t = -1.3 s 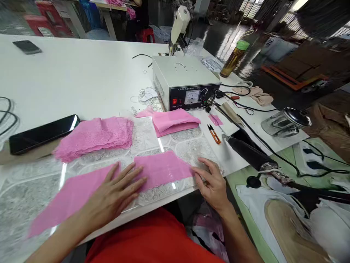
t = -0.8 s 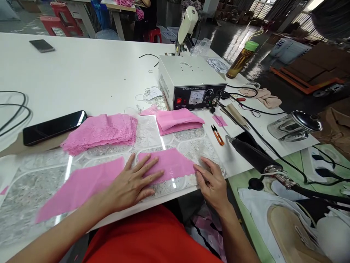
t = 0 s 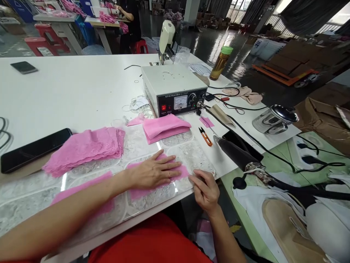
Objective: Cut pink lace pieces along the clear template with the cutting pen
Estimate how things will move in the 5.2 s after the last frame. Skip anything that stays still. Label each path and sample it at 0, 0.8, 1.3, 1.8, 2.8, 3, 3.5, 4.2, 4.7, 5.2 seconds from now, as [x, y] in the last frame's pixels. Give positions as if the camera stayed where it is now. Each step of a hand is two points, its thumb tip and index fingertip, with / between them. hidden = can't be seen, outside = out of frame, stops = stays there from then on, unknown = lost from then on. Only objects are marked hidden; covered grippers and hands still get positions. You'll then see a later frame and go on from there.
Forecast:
black cutting pen with metal tip: [239, 156] [239, 156] [239, 156] [239, 156] [272, 176] [255, 175] [253, 174] [256, 177] [209, 187] [173, 195]
left hand: [170, 181]/[181, 174] [173, 183]/[184, 173] [174, 182]/[185, 174] [175, 183]/[186, 175] [176, 182]/[186, 174] [177, 181]/[187, 174] [177, 182]/[186, 174] [176, 183]/[188, 173] [125, 194]/[145, 193] [123, 200]/[144, 198]
right hand: [196, 183]/[188, 177] [196, 183]/[186, 176] [196, 183]/[187, 176] [217, 163]/[233, 155] [288, 178]/[261, 163] [258, 174]/[241, 162] [251, 174]/[237, 163] [254, 174]/[240, 164] [220, 188]/[204, 173] [180, 195]/[168, 183]

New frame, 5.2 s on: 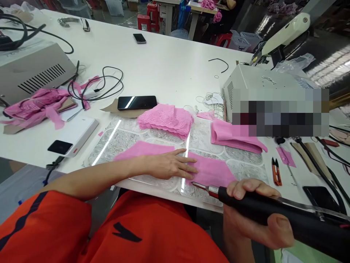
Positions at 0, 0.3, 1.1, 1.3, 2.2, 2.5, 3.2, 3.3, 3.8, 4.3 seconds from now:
black cutting pen with metal tip: [278, 213] [271, 211] [269, 212] [268, 214] [231, 195] [231, 196] [218, 190] [218, 189] [179, 176] [124, 170]
left hand: [177, 171]/[194, 182] [178, 172]/[195, 183] [178, 172]/[193, 182] [180, 160]/[196, 162] [157, 182]/[171, 169] [157, 184]/[170, 170] [155, 186]/[169, 170] [151, 184]/[165, 166] [115, 168]/[130, 161] [109, 162]/[128, 158]
right hand: [275, 217]/[258, 194] [267, 213]/[251, 190] [257, 210]/[244, 193] [265, 214]/[253, 193] [228, 198]/[217, 177] [229, 198]/[219, 177] [216, 188]/[209, 176] [219, 190]/[212, 175] [188, 178]/[184, 161] [135, 165]/[137, 151]

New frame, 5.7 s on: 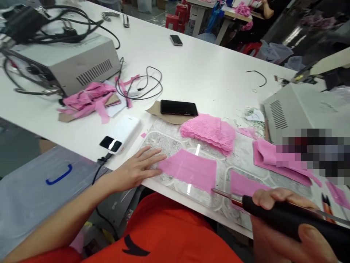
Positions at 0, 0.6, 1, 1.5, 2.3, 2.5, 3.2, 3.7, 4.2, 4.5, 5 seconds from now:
black cutting pen with metal tip: [300, 222] [263, 204] [252, 197] [227, 192] [205, 186] [206, 184] [203, 181] [202, 180] [205, 182] [266, 174] [329, 197]
left hand: [146, 168]/[162, 173] [145, 169]/[158, 170] [148, 162]/[169, 163] [153, 160]/[171, 163] [150, 160]/[167, 162] [143, 168]/[159, 171] [141, 171]/[157, 172] [141, 171]/[156, 171] [139, 170]/[156, 171] [144, 170]/[161, 170] [201, 179]/[207, 177]
right hand: [300, 226]/[289, 204] [277, 207]/[268, 190] [259, 201]/[250, 178] [215, 190]/[212, 172] [191, 182]/[191, 164] [191, 179]/[190, 163] [190, 178]/[190, 161] [190, 180]/[189, 162] [190, 177]/[190, 165] [248, 163]/[245, 154] [301, 182]/[296, 171]

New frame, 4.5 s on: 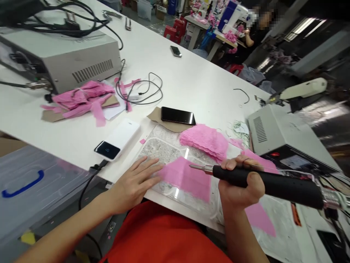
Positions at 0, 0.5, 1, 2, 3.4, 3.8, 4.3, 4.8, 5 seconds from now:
black cutting pen with metal tip: [265, 184] [308, 202] [305, 198] [295, 195] [246, 165] [246, 164] [238, 168] [236, 167] [235, 170]
left hand: [146, 179]/[163, 179] [201, 187]/[206, 185] [207, 194]/[213, 188] [206, 196]/[211, 189] [160, 186]/[169, 180] [160, 188]/[169, 181] [159, 192]/[166, 184] stops
right hand: [249, 173]/[246, 165] [287, 190]/[283, 180] [282, 184]/[279, 176] [272, 181]/[271, 177] [224, 154]/[226, 151] [226, 155]/[226, 152] [219, 159]/[218, 155] [217, 159]/[217, 156] [215, 162]/[214, 157]

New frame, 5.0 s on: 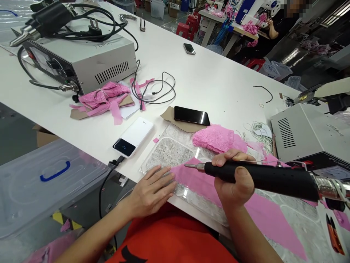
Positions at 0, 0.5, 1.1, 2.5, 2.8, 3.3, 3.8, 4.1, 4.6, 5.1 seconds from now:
black cutting pen with metal tip: [260, 178] [253, 179] [243, 182] [295, 185] [294, 184] [320, 195] [310, 191] [337, 201] outside outside
left hand: [170, 192]/[178, 185] [168, 192]/[176, 186] [168, 192]/[176, 185] [194, 176]/[201, 168] [194, 175]/[200, 168] [194, 176]/[199, 169] [195, 177]/[200, 169] [194, 175]/[201, 169] [211, 208]/[222, 207] [212, 213]/[223, 212]
right hand: [236, 166]/[234, 160] [228, 168]/[228, 164] [216, 172]/[216, 167] [269, 170]/[267, 165] [267, 168]/[266, 165] [287, 177]/[285, 174] [281, 174]/[278, 172] [303, 182]/[299, 179] [325, 211]/[316, 202] [318, 206]/[311, 199]

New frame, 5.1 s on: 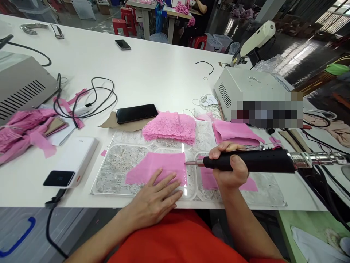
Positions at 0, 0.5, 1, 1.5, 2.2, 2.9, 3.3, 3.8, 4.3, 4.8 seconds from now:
black cutting pen with metal tip: [252, 161] [259, 170] [258, 169] [282, 155] [279, 153] [274, 152] [284, 157] [282, 159] [346, 169] [333, 169]
left hand: [173, 201]/[182, 194] [174, 201]/[182, 195] [173, 200]/[182, 195] [208, 200]/[211, 187] [212, 192]/[212, 175] [212, 192]/[213, 176] [206, 204]/[212, 191] [205, 204]/[212, 192] [208, 182]/[214, 173] [212, 178]/[214, 169]
right hand: [231, 156]/[228, 152] [240, 166]/[233, 160] [238, 166]/[233, 161] [260, 150]/[256, 145] [256, 148]/[254, 143] [253, 146]/[251, 144] [262, 155]/[256, 151] [259, 157]/[251, 153] [319, 157]/[309, 155] [307, 160]/[303, 156]

